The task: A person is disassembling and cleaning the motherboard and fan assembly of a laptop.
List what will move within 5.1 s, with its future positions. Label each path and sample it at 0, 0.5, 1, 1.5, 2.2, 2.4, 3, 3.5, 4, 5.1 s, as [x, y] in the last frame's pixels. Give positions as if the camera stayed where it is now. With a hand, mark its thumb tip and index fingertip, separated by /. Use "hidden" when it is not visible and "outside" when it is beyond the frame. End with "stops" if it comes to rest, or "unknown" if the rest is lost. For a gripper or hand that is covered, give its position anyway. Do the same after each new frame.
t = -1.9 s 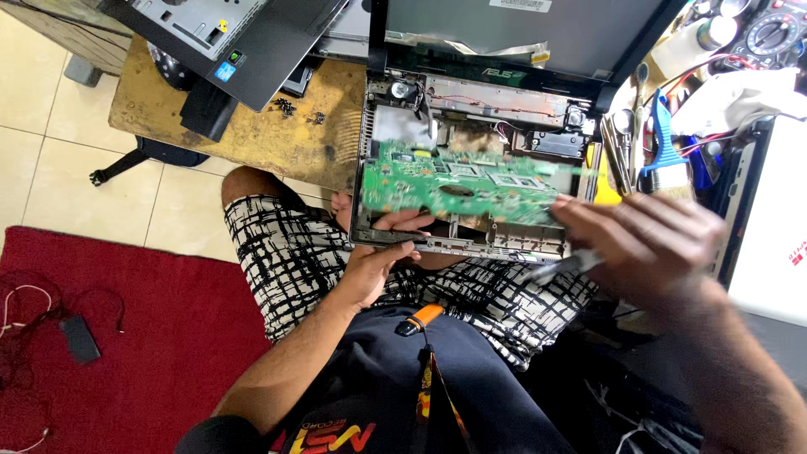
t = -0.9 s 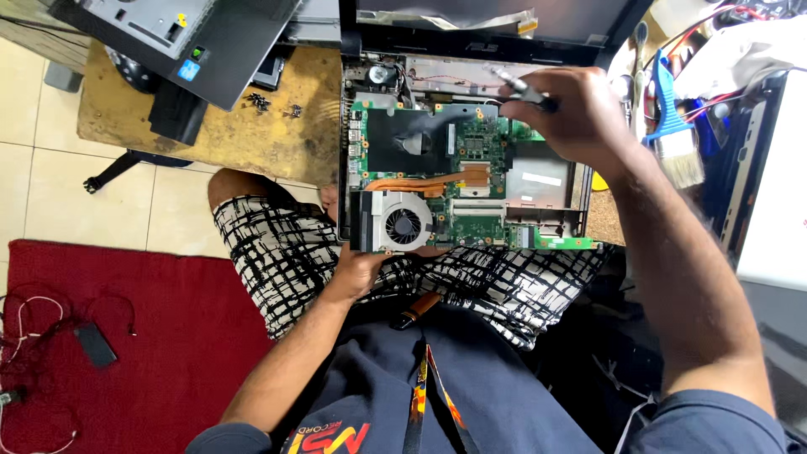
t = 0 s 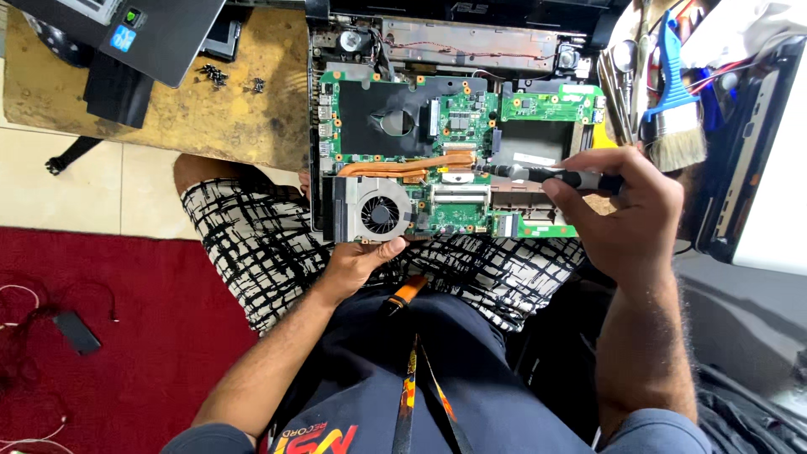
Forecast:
black and silver screwdriver: [555, 177] [557, 169] [552, 171] [534, 169] [514, 174] [508, 171] [524, 166] [529, 169] [527, 166] [552, 147]
left hand: [398, 244]/[401, 227] [403, 241]/[412, 242] [405, 240]/[412, 230] [413, 238]/[417, 227] [414, 238]/[420, 238] [415, 239]/[423, 239] [439, 315]/[460, 281] [472, 165]/[476, 164] [476, 171]/[482, 165] [416, 144]/[407, 155]
right hand: [546, 182]/[572, 167] [558, 168]/[590, 156] [553, 172]/[579, 158] [521, 177]/[539, 160] [515, 185]/[522, 174] [545, 171]/[507, 153] [516, 168]/[529, 152] [524, 166]/[525, 156] [540, 168]/[530, 160] [546, 142]/[554, 142]

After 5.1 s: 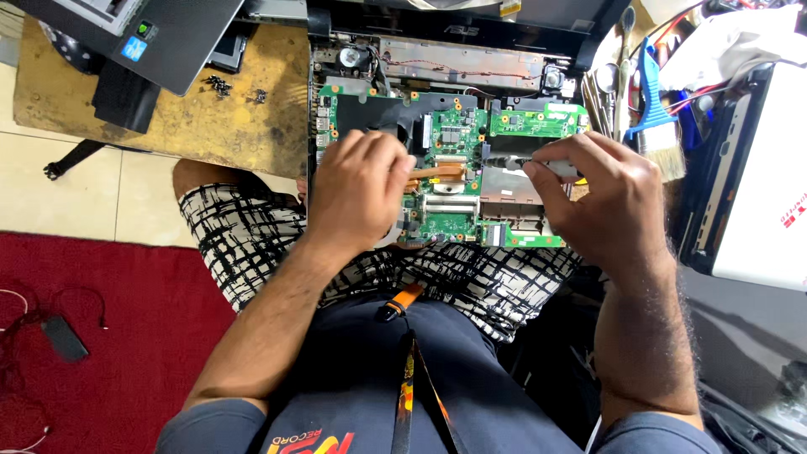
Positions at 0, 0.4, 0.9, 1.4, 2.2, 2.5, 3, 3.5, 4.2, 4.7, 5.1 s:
black and silver screwdriver: [537, 165] [533, 167] [509, 160] [511, 158] [507, 160] [510, 158] [529, 160] [534, 168] [531, 163] [508, 160] [494, 158]
left hand: [410, 160]/[402, 169] [379, 163]/[368, 179] [380, 164]/[370, 177] [391, 169]/[376, 177] [407, 159]/[397, 166] [435, 164]/[431, 164] [442, 164]/[442, 163] [265, 111]/[255, 116] [270, 120]/[259, 113] [363, 170]/[352, 138] [360, 169]/[350, 142]
right hand: [531, 160]/[539, 161] [525, 163]/[532, 164] [488, 177]/[514, 143] [490, 169]/[507, 138] [525, 164]/[502, 153] [525, 161]/[511, 160] [522, 166]/[531, 160] [516, 172]/[528, 165] [512, 168]/[530, 150] [495, 156]/[500, 156] [481, 157]/[490, 150]

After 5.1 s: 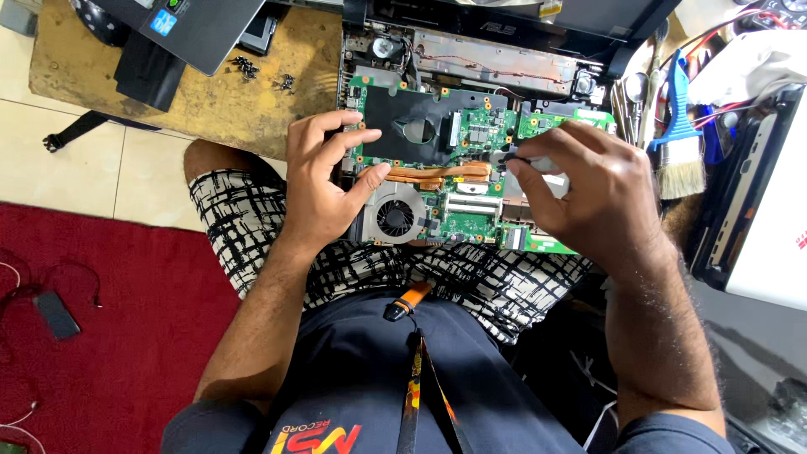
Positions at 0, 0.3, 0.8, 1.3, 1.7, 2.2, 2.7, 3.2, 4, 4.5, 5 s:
black and silver screwdriver: [527, 161] [506, 160] [503, 164] [501, 157] [488, 154] [522, 167] [514, 159] [507, 159] [484, 156] [535, 151] [545, 174]
left hand: [387, 164]/[378, 135] [387, 164]/[378, 136] [385, 163]/[379, 135] [404, 155]/[397, 131] [454, 164]/[457, 153] [457, 163]/[453, 155] [445, 153]/[457, 155] [449, 153]/[456, 157] [457, 161]/[462, 154] [453, 132]/[454, 131] [292, 87]/[283, 92]
right hand: [514, 160]/[523, 153] [484, 170]/[518, 153] [477, 183]/[486, 132] [476, 169]/[503, 140] [501, 164]/[489, 146] [522, 171]/[516, 165] [507, 163]/[512, 153] [511, 167]/[506, 156] [511, 156]/[492, 150] [535, 157]/[543, 159] [530, 179]/[542, 173]

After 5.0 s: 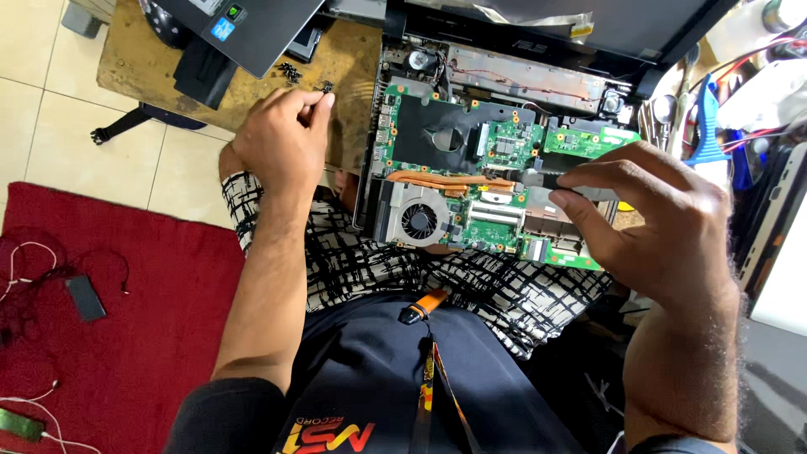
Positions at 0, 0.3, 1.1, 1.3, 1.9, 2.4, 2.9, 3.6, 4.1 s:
black and silver screwdriver: [567, 184] [574, 187] [543, 195] [537, 194] [520, 187] [505, 191] [526, 179] [508, 187] [536, 185]
left hand: [330, 93]/[321, 97] [323, 103]/[320, 100] [430, 230]/[425, 175] [441, 254]/[442, 183] [438, 251]/[445, 187] [438, 255]/[443, 188] [436, 255]/[444, 187] [454, 207]/[454, 168] [476, 185]/[473, 177]
right hand: [552, 188]/[565, 183] [553, 192]/[566, 182] [527, 189]/[533, 190] [519, 183]/[534, 190] [509, 189]/[543, 186] [521, 178]/[532, 202] [541, 200]/[502, 185] [521, 185]/[509, 174] [549, 188]/[545, 191]

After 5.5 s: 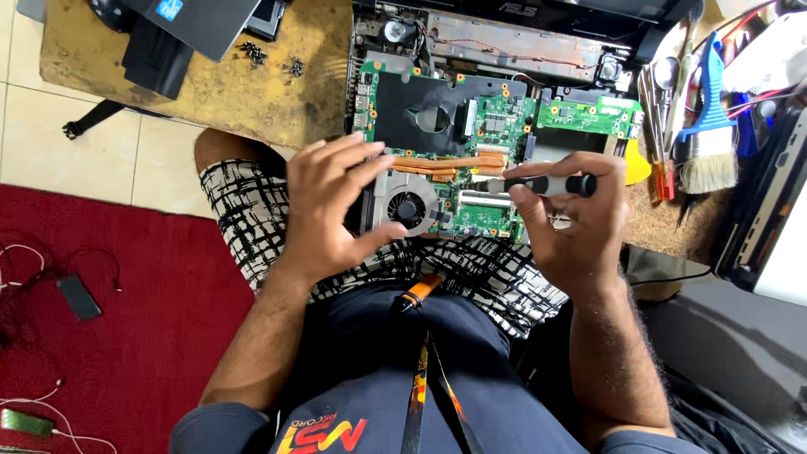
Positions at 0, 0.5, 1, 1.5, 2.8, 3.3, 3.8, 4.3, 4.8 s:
black and silver screwdriver: [540, 185] [529, 188] [487, 192] [483, 195] [495, 186] [481, 184] [486, 191] [483, 163] [487, 154]
left hand: [405, 232]/[389, 157] [427, 247]/[418, 161] [429, 245]/[418, 162] [429, 245]/[419, 167] [430, 248]/[421, 167] [425, 249]/[421, 171] [424, 213]/[421, 165] [387, 175]/[388, 160] [293, 79]/[282, 73]
right hand: [521, 187]/[557, 173] [510, 193]/[541, 177] [486, 198]/[500, 202] [479, 210]/[505, 210] [513, 202]/[462, 197] [476, 216]/[484, 172] [491, 201]/[486, 186] [461, 167]/[477, 160] [472, 154]/[486, 150]

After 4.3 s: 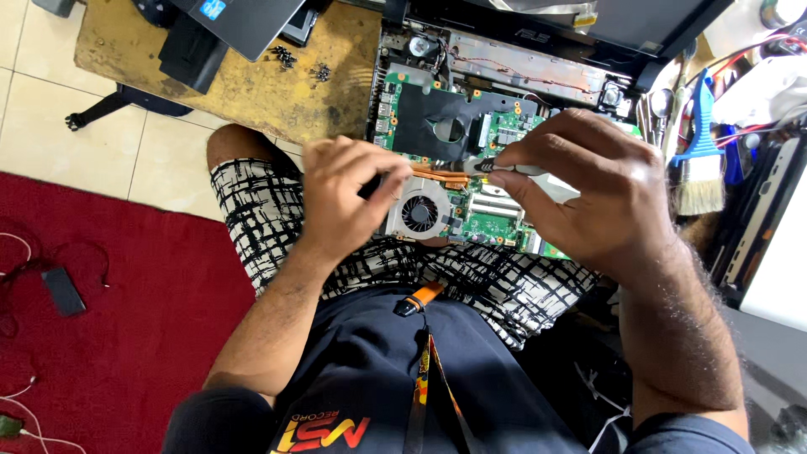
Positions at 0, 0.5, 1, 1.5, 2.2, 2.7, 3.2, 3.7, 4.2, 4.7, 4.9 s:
black and silver screwdriver: [507, 166] [508, 160] [510, 161] [504, 161] [474, 163] [473, 151] [472, 150] [475, 160] [474, 158] [488, 158] [479, 158]
left hand: [410, 176]/[408, 164] [319, 83]/[310, 77] [323, 102]/[315, 92] [443, 264]/[426, 154] [435, 253]/[433, 162] [436, 251]/[436, 165] [436, 254]/[437, 168] [441, 253]/[438, 165] [432, 167]/[433, 138] [432, 170]/[452, 159] [434, 167]/[450, 159]
right hand: [487, 169]/[502, 164] [495, 159]/[507, 157] [507, 158]/[509, 157] [492, 154]/[497, 154] [487, 183]/[473, 170] [498, 170]/[452, 155] [489, 161]/[459, 153] [456, 185]/[475, 143] [485, 156]/[468, 158] [487, 162]/[487, 154] [479, 175]/[474, 150]

